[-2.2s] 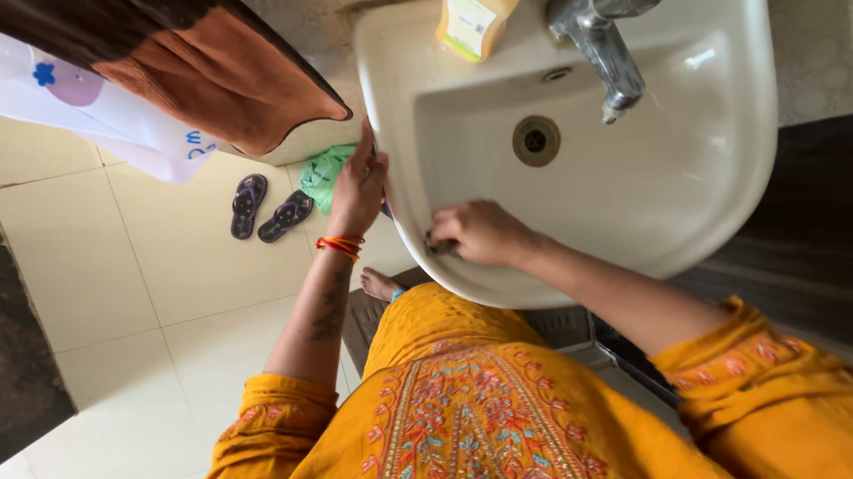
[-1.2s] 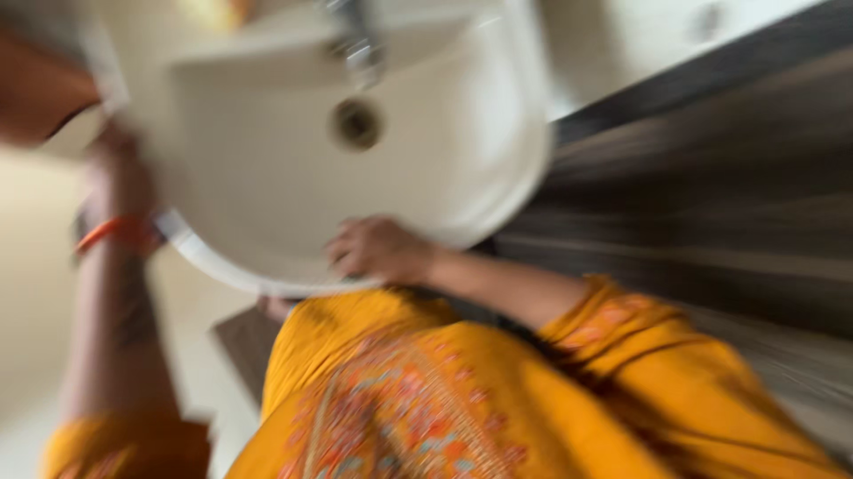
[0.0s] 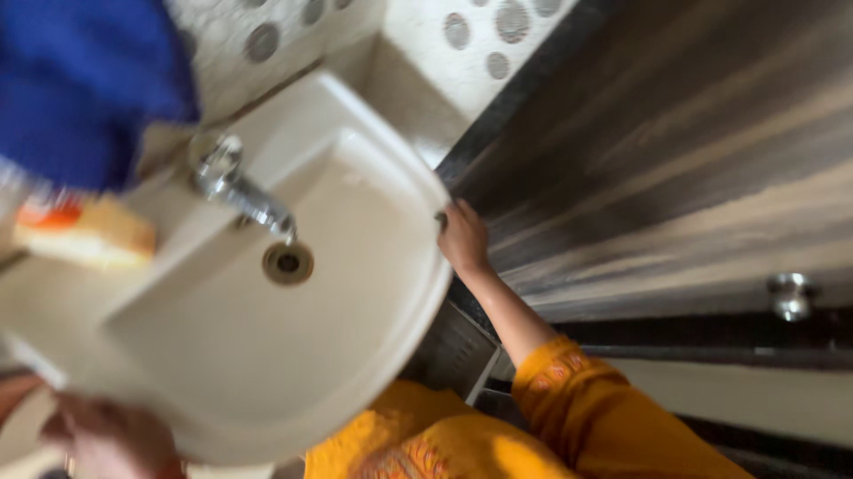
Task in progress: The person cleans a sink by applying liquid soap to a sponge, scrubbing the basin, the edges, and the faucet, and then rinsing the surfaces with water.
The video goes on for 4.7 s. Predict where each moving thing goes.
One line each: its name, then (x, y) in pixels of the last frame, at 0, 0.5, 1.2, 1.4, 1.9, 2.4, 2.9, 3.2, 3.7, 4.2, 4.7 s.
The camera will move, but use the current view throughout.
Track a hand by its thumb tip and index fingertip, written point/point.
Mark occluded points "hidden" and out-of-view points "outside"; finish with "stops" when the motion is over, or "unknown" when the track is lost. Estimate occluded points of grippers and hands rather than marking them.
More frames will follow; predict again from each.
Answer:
dark green scrub pad: (443, 220) (450, 193) (324, 99) (342, 107) (344, 102) (340, 107) (350, 110) (296, 68) (216, 116) (250, 132) (191, 162)
left hand: (108, 396)/(71, 373) (76, 410)/(42, 391) (39, 417)/(7, 397) (38, 412)/(9, 390) (41, 398)/(13, 379) (62, 402)/(35, 386) (66, 384)/(40, 373) (61, 396)/(38, 381) (39, 406)/(9, 387) (84, 422)/(48, 398) (74, 412)/(40, 404)
right hand: (445, 220)/(443, 216) (461, 193)/(455, 191) (341, 97)/(334, 97) (351, 106)/(342, 106) (350, 103)/(344, 103) (347, 104)/(341, 103) (355, 109)/(347, 105) (310, 66)/(294, 60) (235, 122)/(221, 118) (256, 129)/(244, 125) (224, 145)/(210, 140)

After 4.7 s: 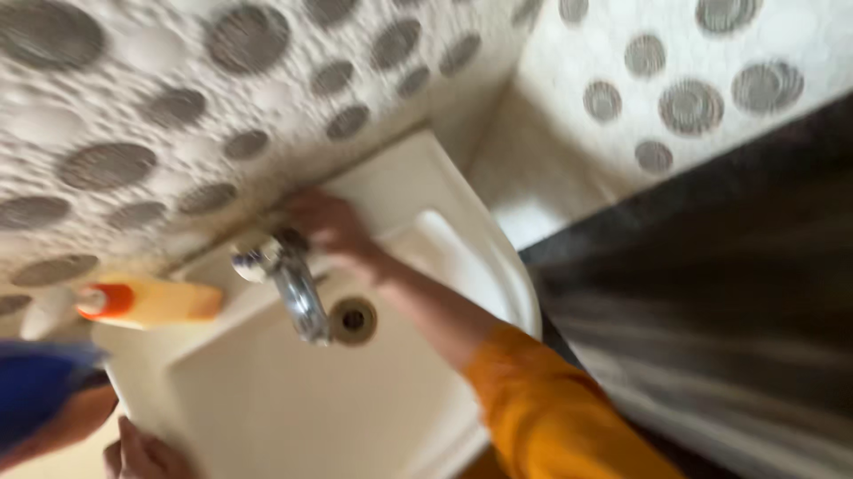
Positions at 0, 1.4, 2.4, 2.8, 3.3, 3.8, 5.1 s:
dark green scrub pad: (280, 217) (401, 131) (401, 185) (249, 345) (129, 320) (197, 273) (334, 275)
orange soap pump bottle: (149, 302) (149, 302) (149, 302) (114, 338) outside outside outside
left hand: (162, 422)/(138, 413) (144, 422)/(122, 410) (183, 397)/(152, 381) (181, 319)/(92, 314) outside/(187, 466) outside/(189, 460) outside/(197, 450)
right hand: (313, 200)/(301, 195) (391, 140)/(383, 139) (414, 193)/(402, 189) (277, 342)/(241, 335) (152, 312)/(135, 315) (203, 286)/(188, 285) (329, 272)/(340, 261)

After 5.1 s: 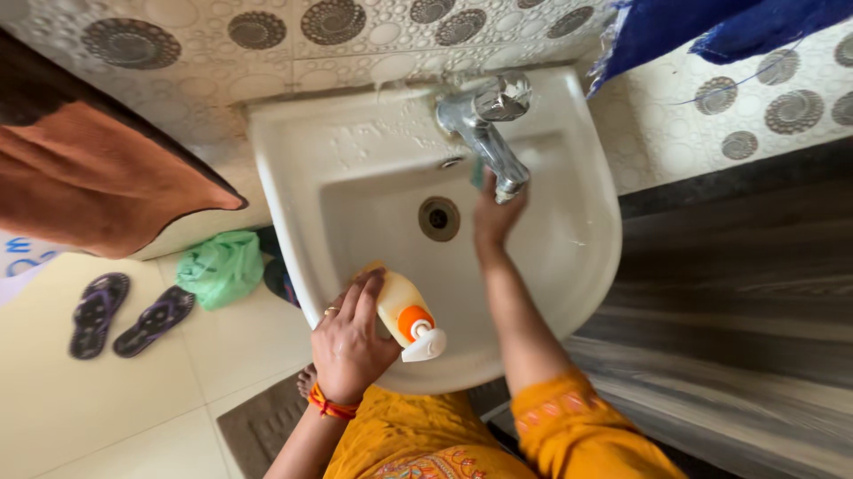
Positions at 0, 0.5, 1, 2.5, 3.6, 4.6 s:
dark green scrub pad: (480, 173) (443, 148) (439, 155) (398, 124) (416, 129) (423, 136)
orange soap pump bottle: (403, 309) (399, 289) (408, 304) (393, 236) (391, 219) (388, 221)
left hand: (396, 318)/(379, 271) (385, 308)/(377, 264) (398, 315)/(391, 263) (401, 253)/(381, 206) (388, 232)/(383, 193) (367, 238)/(380, 199)
right hand: (480, 168)/(492, 163) (456, 169)/(455, 136) (452, 174)/(444, 139) (403, 161)/(397, 118) (411, 156)/(421, 123) (416, 159)/(430, 126)

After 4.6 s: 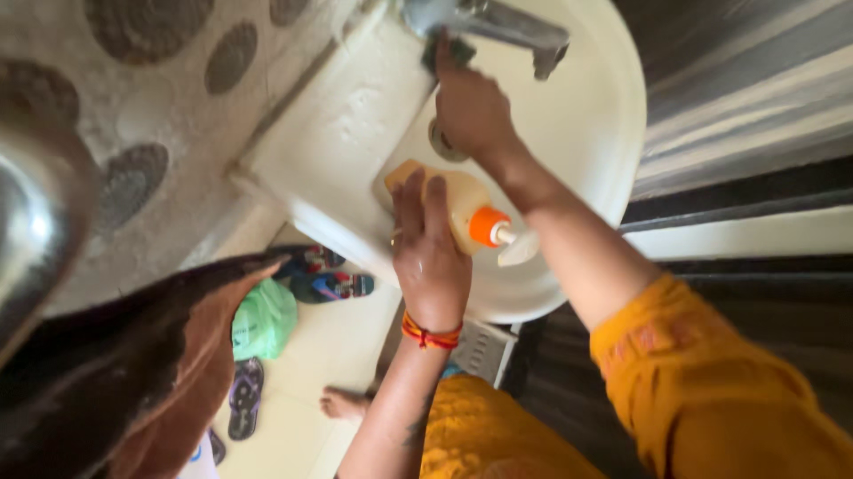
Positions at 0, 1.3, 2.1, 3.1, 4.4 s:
dark green scrub pad: (448, 55) (446, 30) (425, 35) (628, 279) (506, 178)
orange soap pump bottle: (456, 209) (449, 206) (510, 252) (412, 52) (468, 143)
left hand: (437, 228)/(434, 180) (441, 216)/(425, 174) (499, 222)/(441, 189) (390, 62)/outside (433, 283)/(377, 315)
right hand: (451, 89)/(451, 36) (447, 65)/(445, 31) (425, 75)/(413, 42) (648, 294)/(622, 289) (518, 181)/(510, 170)

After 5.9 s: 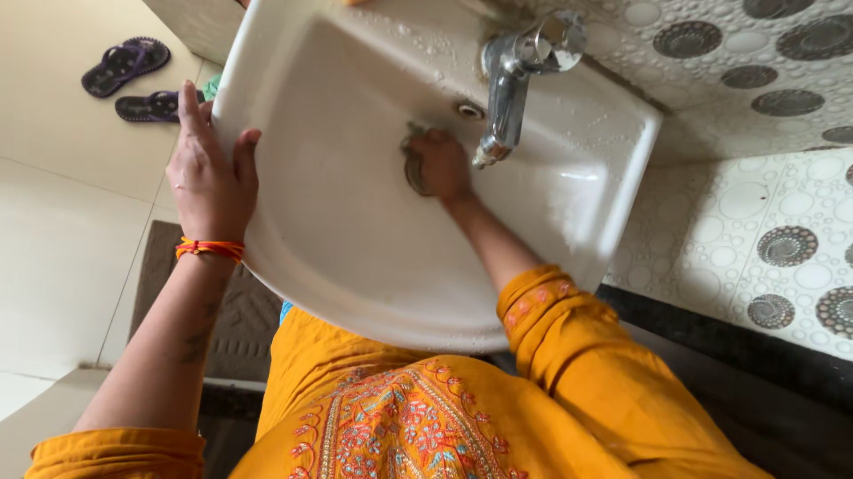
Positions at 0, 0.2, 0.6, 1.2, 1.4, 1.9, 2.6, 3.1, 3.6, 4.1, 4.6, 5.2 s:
dark green scrub pad: (413, 144) (450, 146) (400, 161) (405, 182) (408, 139) (442, 176) (438, 191) (459, 158) (479, 174) (464, 160) (327, 183) (352, 197)
chrome faucet knob: (554, 43) (554, 43) (554, 43) (554, 43) (554, 43) (554, 43) (554, 43) (592, 26) (571, 22) stops
left hand: (251, 133)/(178, 92) (241, 128)/(170, 87) (244, 125)/(175, 84) (237, 119)/(175, 81) (237, 111)/(181, 69) (249, 100)/(197, 51) (443, 180)/(445, 177) (475, 150)/(486, 148) (502, 143)/(506, 156) (472, 149)/(454, 161) (318, 189)/(340, 156) (340, 205)/(355, 188)
right hand: (423, 155)/(412, 149) (455, 159)/(450, 156) (410, 177)/(403, 172) (416, 188)/(409, 184) (416, 154)/(406, 143) (448, 184)/(436, 179) (571, 137)/(555, 136) (572, 22)/outside (549, 23)/outside (523, 119)/(515, 111) (437, 127)/(427, 129) (475, 147)/(474, 145)

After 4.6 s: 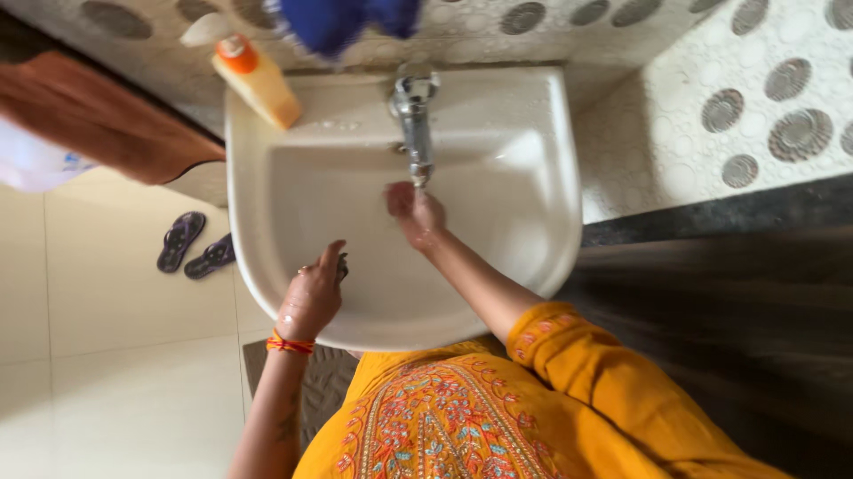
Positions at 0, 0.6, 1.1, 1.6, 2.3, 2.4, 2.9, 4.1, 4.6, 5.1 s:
dark green scrub pad: (341, 267) (360, 269) (357, 272) (352, 268) (347, 268) stops
left hand: (337, 275)/(341, 244) (354, 278)/(359, 261) (352, 279)/(356, 260) (349, 278)/(352, 256) (344, 277)/(346, 254) (343, 276)/(343, 254) (350, 272)/(336, 258) (343, 277)/(331, 256) (347, 280)/(336, 259) (347, 280)/(337, 259)
right hand: (407, 186)/(400, 191) (440, 185)/(437, 185) (543, 83)/(541, 86) (410, 188)/(412, 195) (581, 126)/(580, 140) (553, 131)/(550, 140) (419, 181)/(419, 187) (432, 194)/(418, 190) (498, 88)/(490, 85) (430, 68)/(438, 67)

